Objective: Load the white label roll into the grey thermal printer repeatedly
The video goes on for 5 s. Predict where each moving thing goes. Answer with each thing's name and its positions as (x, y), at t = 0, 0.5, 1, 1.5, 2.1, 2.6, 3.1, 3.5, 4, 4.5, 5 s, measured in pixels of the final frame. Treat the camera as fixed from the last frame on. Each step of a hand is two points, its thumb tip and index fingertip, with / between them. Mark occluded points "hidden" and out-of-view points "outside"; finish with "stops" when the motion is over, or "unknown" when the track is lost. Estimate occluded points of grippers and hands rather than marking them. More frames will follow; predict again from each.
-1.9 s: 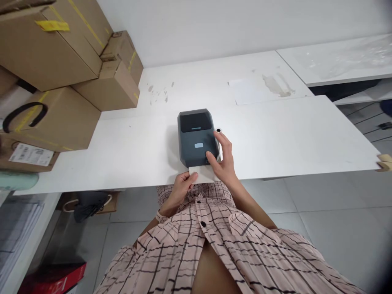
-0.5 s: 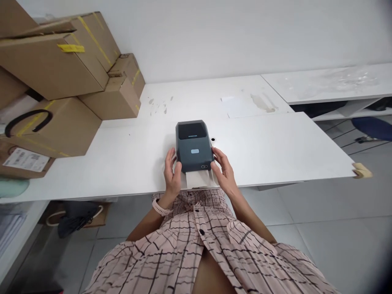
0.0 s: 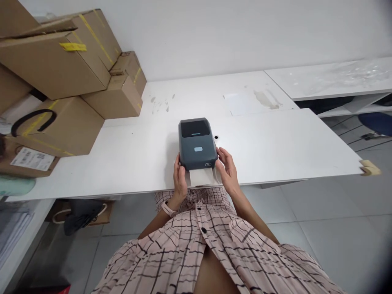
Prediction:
grey thermal printer: (198, 145) (198, 145) (196, 134) (196, 129) stops
large white label roll: hidden hidden (195, 141) (195, 141) (214, 135) (239, 137) stops
small white paper roll with black core: (216, 139) (216, 139) (216, 139) (216, 139) (216, 139) (216, 139) (215, 139) (205, 132) (192, 143) (195, 145) (195, 145)
left hand: (181, 165)/(178, 153) (178, 166)/(178, 153) (184, 135)/(176, 124) (187, 145)/(186, 132) (186, 147)/(185, 132) (184, 147)/(180, 132) (185, 146)/(182, 130) (186, 147)/(182, 131) (187, 146)/(182, 132) (190, 143)/(182, 132) (190, 142)/(182, 131)
right hand: (216, 162)/(219, 149) (222, 160)/(221, 149) (212, 115)/(214, 93) (195, 131)/(189, 121) (217, 148)/(202, 120) (237, 143)/(237, 124) (216, 145)/(213, 141) (204, 137)/(206, 133) (199, 154)/(194, 151) (199, 168)/(193, 163) (201, 172)/(196, 163)

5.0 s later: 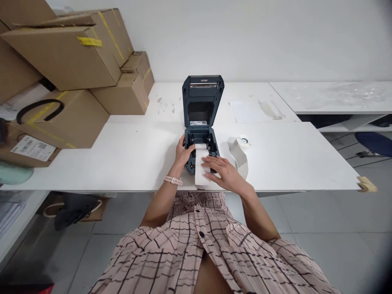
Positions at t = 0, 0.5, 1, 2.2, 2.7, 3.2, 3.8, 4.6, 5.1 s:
grey thermal printer: (201, 130) (201, 130) (201, 130) (203, 147) (202, 147) (204, 145) (205, 143) (202, 136) (202, 132)
left hand: (195, 144)/(187, 133) (194, 145)/(188, 133) (198, 148)/(185, 139) (194, 156)/(182, 145) (193, 174)/(194, 186) (202, 177)/(195, 189) (185, 155)/(184, 144) (190, 148)/(185, 130) (189, 149)/(182, 131)
right hand: (205, 175)/(200, 166) (210, 172)/(202, 170) (222, 177)/(212, 155) (214, 157)/(220, 143) (215, 156)/(220, 142) (209, 160)/(210, 144) (224, 157)/(225, 142) (202, 142)/(197, 143) (199, 134)/(190, 120)

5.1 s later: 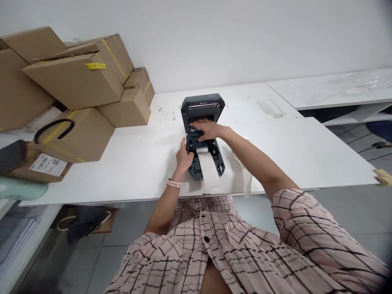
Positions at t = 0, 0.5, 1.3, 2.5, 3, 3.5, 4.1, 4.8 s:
large white label roll: (245, 145) (245, 145) (245, 145) (245, 145) (241, 145) (199, 148) (203, 146) (203, 146)
small white paper roll with black core: (202, 150) (202, 150) (203, 154) (227, 140) stops
right hand: (200, 140)/(190, 126) (200, 143)/(190, 125) (201, 153)/(197, 154) (253, 143)/(248, 128) (237, 148)/(233, 138) (203, 156)/(198, 145) (200, 181)/(196, 170) (200, 182)/(194, 170)

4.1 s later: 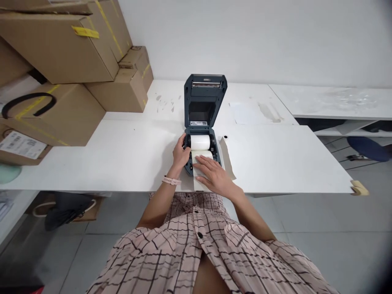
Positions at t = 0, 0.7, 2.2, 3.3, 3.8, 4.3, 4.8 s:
grey thermal printer: (202, 130) (202, 130) (204, 148) stops
left hand: (188, 149)/(186, 133) (190, 146)/(189, 133) (180, 156)/(172, 144) (202, 177)/(191, 189) (186, 174)/(187, 183) (195, 167)/(183, 151) (182, 164)/(183, 149)
right hand: (196, 178)/(192, 167) (195, 179)/(191, 166) (220, 156)/(210, 152) (214, 160)/(222, 145) (206, 163)/(206, 150) (223, 163)/(223, 150) (227, 162)/(223, 148)

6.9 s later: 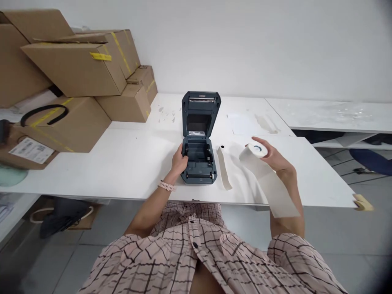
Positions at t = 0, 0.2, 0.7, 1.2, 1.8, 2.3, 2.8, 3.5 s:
large white label roll: (254, 154) (240, 146) (231, 139) stops
small white paper roll with black core: (222, 149) (222, 149) (222, 149) (222, 148) (198, 158) stops
right hand: (253, 158)/(252, 138) (240, 152)/(238, 136) (239, 134)/(237, 124) (225, 152)/(218, 148) (197, 165)/(200, 159) (194, 159)/(193, 155) (198, 206)/(192, 174) (200, 187)/(191, 174)

